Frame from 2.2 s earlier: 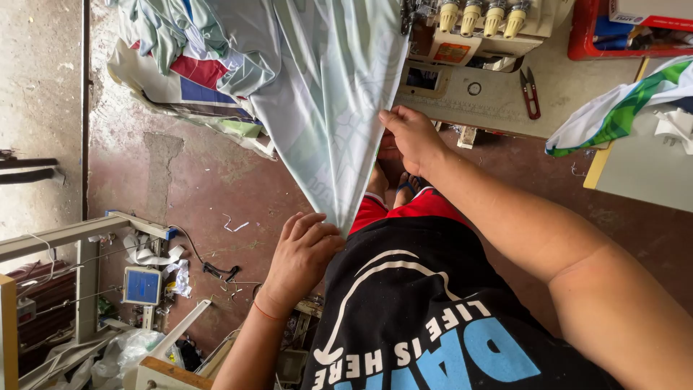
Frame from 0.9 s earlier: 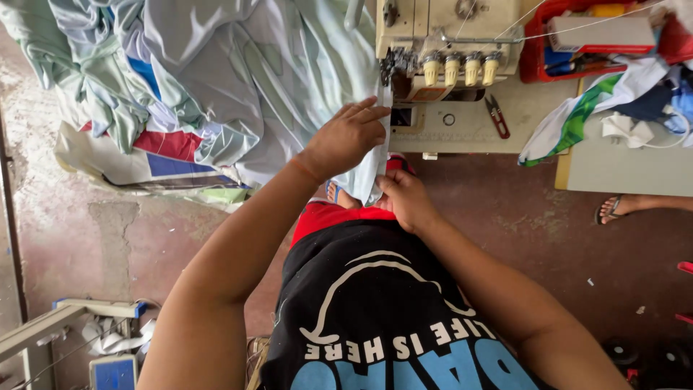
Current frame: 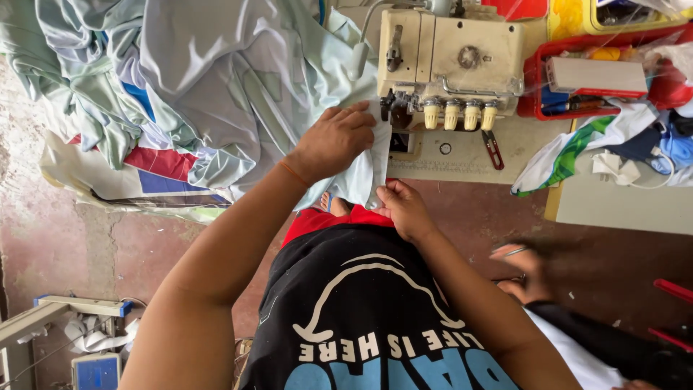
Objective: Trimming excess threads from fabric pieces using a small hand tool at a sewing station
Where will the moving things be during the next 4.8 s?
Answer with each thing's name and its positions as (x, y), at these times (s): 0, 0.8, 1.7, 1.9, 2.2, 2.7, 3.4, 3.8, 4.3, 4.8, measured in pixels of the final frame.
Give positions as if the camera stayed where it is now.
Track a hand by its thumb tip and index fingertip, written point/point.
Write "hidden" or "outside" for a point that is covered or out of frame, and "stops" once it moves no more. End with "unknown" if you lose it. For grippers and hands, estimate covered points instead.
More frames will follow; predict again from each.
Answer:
pale green and white garment: (276, 92) (268, 84) (293, 119) (295, 121) (303, 126) (296, 131) (286, 114) (283, 110) (278, 108) (275, 104)
left hand: (376, 144)/(370, 139) (366, 103)/(361, 109) (370, 253)/(358, 248) (376, 256)/(367, 253) (375, 254)/(369, 254) (376, 257)/(366, 252) (369, 138)/(370, 121) (383, 147)/(377, 115) (385, 144)/(379, 109) (385, 143)/(377, 102)
right hand: (380, 187)/(379, 190) (385, 163)/(385, 165) (383, 163)/(376, 171) (382, 195)/(380, 204) (375, 216)/(375, 225) (365, 232)/(368, 240) (369, 240)/(373, 248) (369, 235)/(378, 246) (366, 242)/(371, 251) (364, 238)/(373, 248)

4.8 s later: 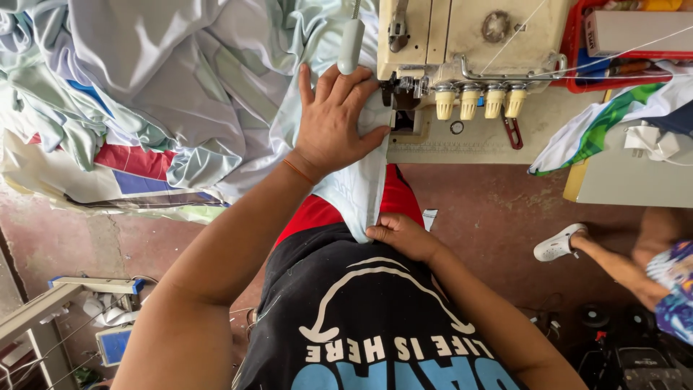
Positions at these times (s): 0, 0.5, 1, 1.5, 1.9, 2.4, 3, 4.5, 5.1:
pale green and white garment: (254, 87) (246, 83) (249, 62) (244, 63) (235, 62) (231, 69) (230, 60) (207, 55) (218, 44)
red thread snips: (512, 131) (512, 131) (512, 131) (512, 131) (512, 131) (512, 131) (512, 131) (508, 132) (463, 158)
left hand: (387, 130)/(377, 82) (382, 109)/(374, 63) (363, 83)/(380, 40) (372, 86)/(378, 40) (367, 89)/(375, 44) (396, 136)/(372, 91) (352, 117)/(360, 103) (311, 95)/(311, 68) (324, 76)/(314, 73)
right hand: (366, 230)/(377, 240) (371, 219)/(370, 224) (374, 200)/(369, 203) (376, 192)/(369, 190) (372, 188)/(365, 184) (356, 186)/(356, 190) (327, 171)/(333, 173) (508, 153)/(528, 134) (475, 168)/(465, 164)

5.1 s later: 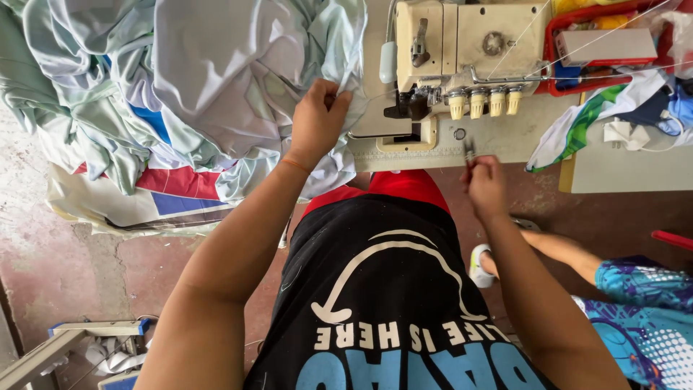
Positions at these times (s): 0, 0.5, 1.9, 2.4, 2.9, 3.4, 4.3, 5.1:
pale green and white garment: (260, 76) (261, 69) (291, 148) (279, 184) (308, 146) (274, 119) (270, 125) (273, 132)
red thread snips: (470, 158) (389, 112) (504, 131) stops
left hand: (349, 96)/(338, 95) (340, 97)/(333, 98) (312, 101)/(318, 102) (282, 134)/(285, 123) (306, 118)/(310, 117) (317, 145)/(321, 132) (343, 166)/(335, 162) (333, 182)/(333, 170)
right hand: (479, 168)/(471, 165) (394, 130)/(397, 108) (367, 143)/(361, 104) (304, 147)/(319, 143) (366, 155)/(369, 152) (357, 184)/(361, 171) (343, 152)/(346, 154) (347, 153)/(350, 156)

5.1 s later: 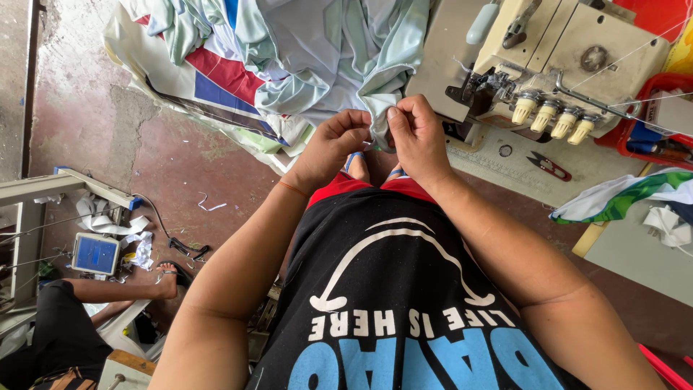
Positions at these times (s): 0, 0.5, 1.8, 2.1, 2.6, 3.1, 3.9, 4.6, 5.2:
pale green and white garment: (336, 54) (339, 64) (349, 77) (353, 76) (354, 75) (354, 69) (357, 67) (353, 71) (354, 74)
red thread snips: (549, 166) (549, 166) (431, 159) (433, 157) (438, 154) (429, 146) (442, 157) (438, 154) (439, 146)
left hand: (368, 132)/(373, 121) (376, 124)/(376, 126) (417, 149)/(410, 135) (419, 149)/(412, 135) (423, 149)/(417, 136) (425, 148)/(418, 140) (425, 149)/(421, 142) (425, 156)/(424, 147) (419, 155)/(416, 150)
right hand: (396, 108)/(396, 114) (451, 142)/(452, 141) (425, 165)/(435, 146) (426, 162)/(435, 144) (431, 159)/(441, 140) (430, 156)/(432, 141) (436, 160)/(443, 145) (435, 158)/(441, 144) (429, 150)/(427, 152)

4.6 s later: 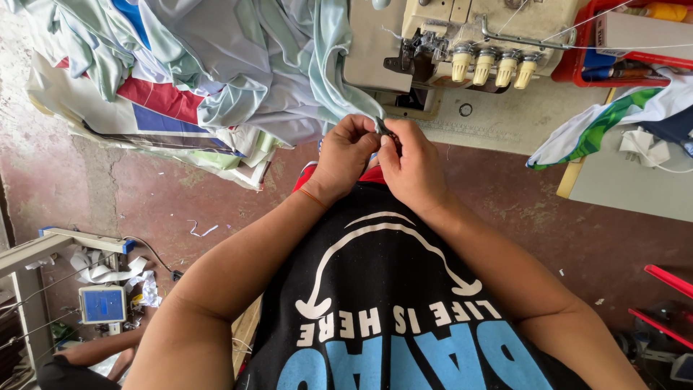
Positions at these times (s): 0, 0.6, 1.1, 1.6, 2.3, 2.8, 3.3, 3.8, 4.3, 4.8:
left hand: (378, 137)/(375, 128) (369, 138)/(366, 133) (362, 138)/(357, 133) (363, 140)/(359, 135) (367, 138)/(362, 135) (362, 135)/(356, 131) (361, 137)/(355, 133) (359, 135)/(354, 130) (363, 136)/(359, 130) (365, 133)/(361, 132)
right hand: (385, 137)/(386, 121) (379, 129)/(379, 132) (373, 152)/(385, 133) (374, 153)/(383, 134) (374, 149)/(381, 130) (374, 153)/(382, 137) (369, 147)/(377, 131) (369, 145)/(378, 129) (374, 146)/(383, 129) (376, 148)/(385, 130)

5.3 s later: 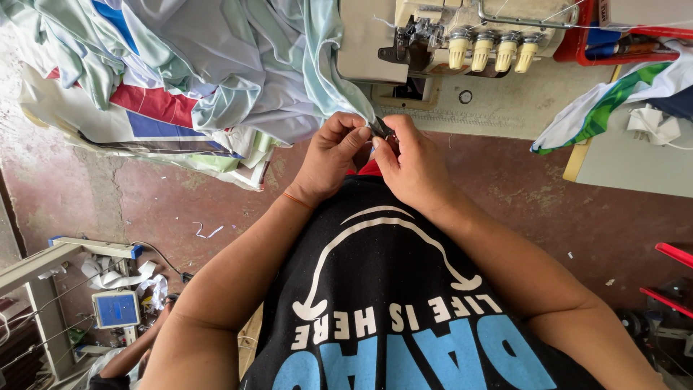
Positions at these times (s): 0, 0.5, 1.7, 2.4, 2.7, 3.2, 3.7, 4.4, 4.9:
pale green and white garment: (274, 65) (273, 67) (274, 66) (267, 52) (298, 89) (273, 98) (253, 34) (247, 34) (241, 31)
red thread snips: (383, 131) (380, 134) (367, 145) (371, 137) (383, 107) (383, 106) (394, 107) (380, 112) (383, 113)
left hand: (364, 128)/(363, 126) (366, 131)/(365, 129) (311, 87)/(319, 103) (286, 60)/(298, 76) (276, 64)/(290, 44) (272, 48)/(277, 47) (314, 105)/(317, 100) (326, 108)/(319, 93) (320, 95)/(321, 91)
right hand: (376, 142)/(385, 123) (375, 141)/(379, 129) (351, 151)/(365, 142) (348, 141)/(368, 142) (366, 112)/(368, 119) (362, 110)/(370, 115) (366, 112)/(370, 115) (360, 118)/(360, 103) (356, 117)/(360, 115)

